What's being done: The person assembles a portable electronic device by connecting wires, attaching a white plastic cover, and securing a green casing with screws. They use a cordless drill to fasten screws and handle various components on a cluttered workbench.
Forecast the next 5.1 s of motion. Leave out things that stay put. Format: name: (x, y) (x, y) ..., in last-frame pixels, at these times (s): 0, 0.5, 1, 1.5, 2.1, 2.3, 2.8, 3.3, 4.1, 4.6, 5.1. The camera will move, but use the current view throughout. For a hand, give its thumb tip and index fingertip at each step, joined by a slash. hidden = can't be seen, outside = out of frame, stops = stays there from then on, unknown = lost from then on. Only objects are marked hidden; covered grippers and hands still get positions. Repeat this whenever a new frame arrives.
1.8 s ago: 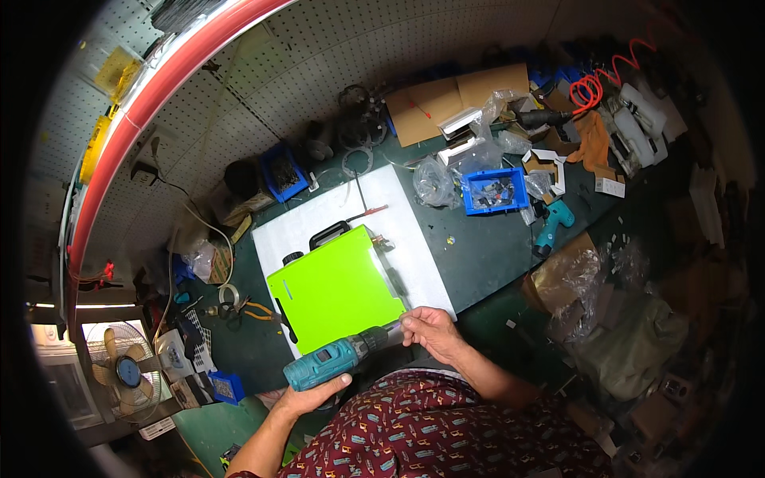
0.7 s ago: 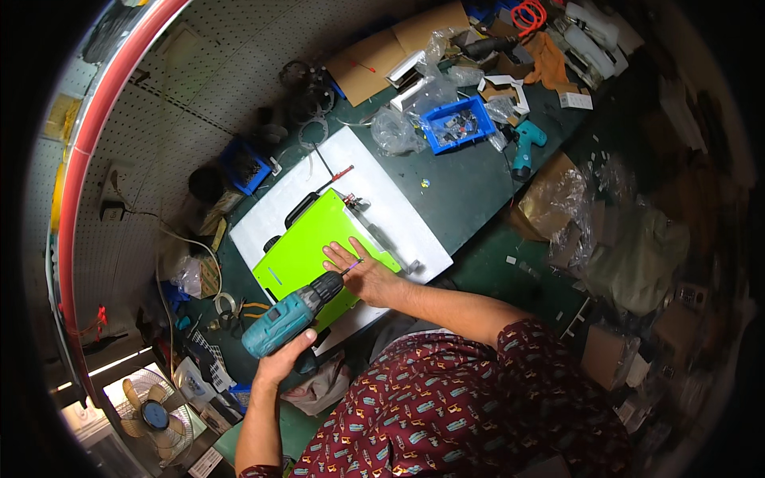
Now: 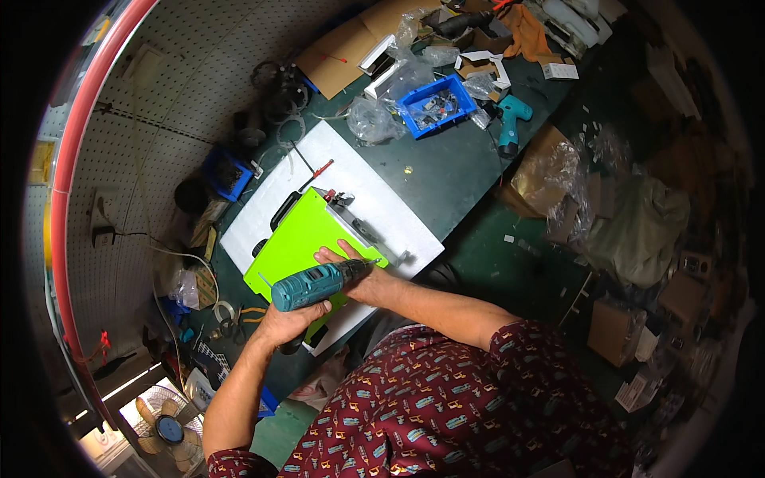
large teal cordless drill with black chuck: (314, 284) (326, 280) (342, 288) (342, 296) (350, 330) (361, 350) (341, 380) (323, 387) (311, 378) (308, 355) (307, 347)
left hand: (328, 308)/(325, 291) (330, 305)/(328, 285) (340, 310)/(325, 302) (359, 318)/(347, 305) (375, 344)/(364, 327) (380, 363)/(373, 351) (364, 384)/(351, 375) (343, 394)/(336, 384) (328, 387)/(319, 378) (322, 369)/(315, 360) (319, 364)/(311, 354)
right hand: (340, 287)/(315, 272) (335, 285)/(311, 270) (326, 287)/(312, 268) (338, 296)/(320, 279) (495, 160)/(495, 162) (497, 160)/(492, 156) (421, 235)/(418, 222) (356, 305)/(357, 303) (350, 306)/(346, 306) stops

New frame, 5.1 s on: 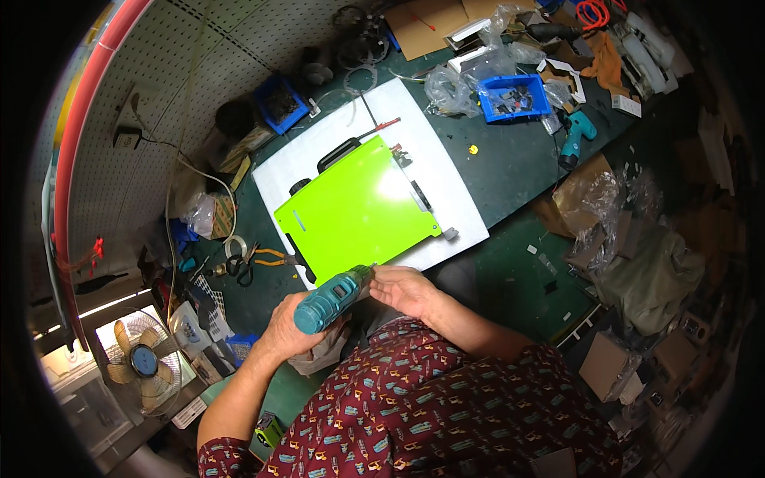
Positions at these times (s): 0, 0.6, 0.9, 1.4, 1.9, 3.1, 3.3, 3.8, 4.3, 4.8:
large teal cordless drill with black chuck: (330, 301) (331, 298) (328, 294) (327, 302) (340, 308) (347, 268) (343, 276) (333, 263) (323, 200) (321, 188)
left hand: (339, 323)/(331, 310) (327, 321)/(319, 303) (342, 323)/(349, 287) (339, 328)/(342, 299) (355, 331)/(348, 304) (375, 283)/(366, 273) (370, 289)/(362, 286) (355, 276)/(350, 265) (341, 220)/(333, 205) (331, 211)/(327, 197)
right hand: (377, 270)/(372, 269) (388, 276)/(384, 283) (466, 226)/(463, 229) (545, 147)/(542, 143) (545, 149)/(545, 145) (414, 193)/(407, 197) (411, 198)/(404, 204) (395, 188)/(388, 196) (372, 176)/(367, 170) (374, 177)/(368, 175)

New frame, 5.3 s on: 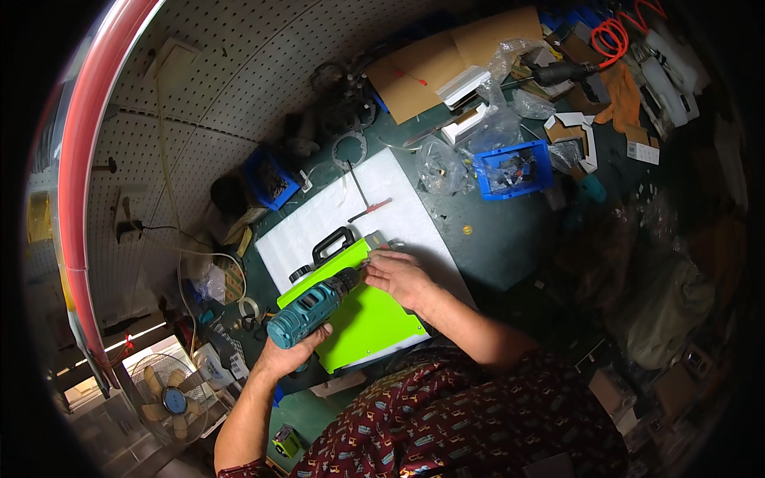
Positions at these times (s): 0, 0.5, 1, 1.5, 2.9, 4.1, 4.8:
large teal cordless drill with black chuck: (308, 311) (306, 316) (307, 306) (310, 285) (311, 272) (351, 375) (291, 385)
left hand: (330, 331)/(322, 313) (331, 334)/(322, 317) (327, 325)/(325, 312) (322, 306)/(325, 296) (330, 295)/(328, 284) (373, 386)/(364, 377) (308, 395)/(302, 382)
right hand: (374, 257)/(369, 254) (376, 261)/(371, 255) (373, 263)/(369, 258) (377, 257)/(366, 251) (367, 245)/(369, 223) (529, 199)/(530, 196) (315, 327)/(313, 332)

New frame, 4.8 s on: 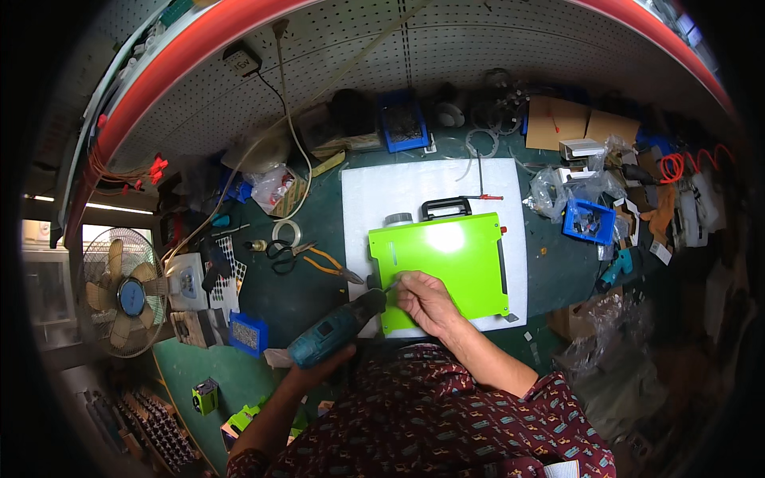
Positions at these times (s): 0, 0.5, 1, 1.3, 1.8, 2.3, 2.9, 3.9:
large teal cordless drill with black chuck: (331, 333) (321, 306) (317, 277) (317, 270) (322, 255) (320, 264) (331, 245) (343, 294)
left hand: (351, 351)/(347, 333) (333, 326)/(328, 316) (329, 293)/(326, 285) (328, 289)/(325, 277) (324, 282)/(323, 268) (321, 293)/(321, 271) (334, 275)/(332, 258) (347, 311)/(333, 298)
right hand: (406, 275)/(401, 279) (371, 255)/(367, 255) (359, 264)/(354, 259) (366, 256)/(356, 253) (333, 264)/(341, 225) (303, 283)/(310, 238) (317, 260)/(326, 226) (532, 279)/(537, 269)

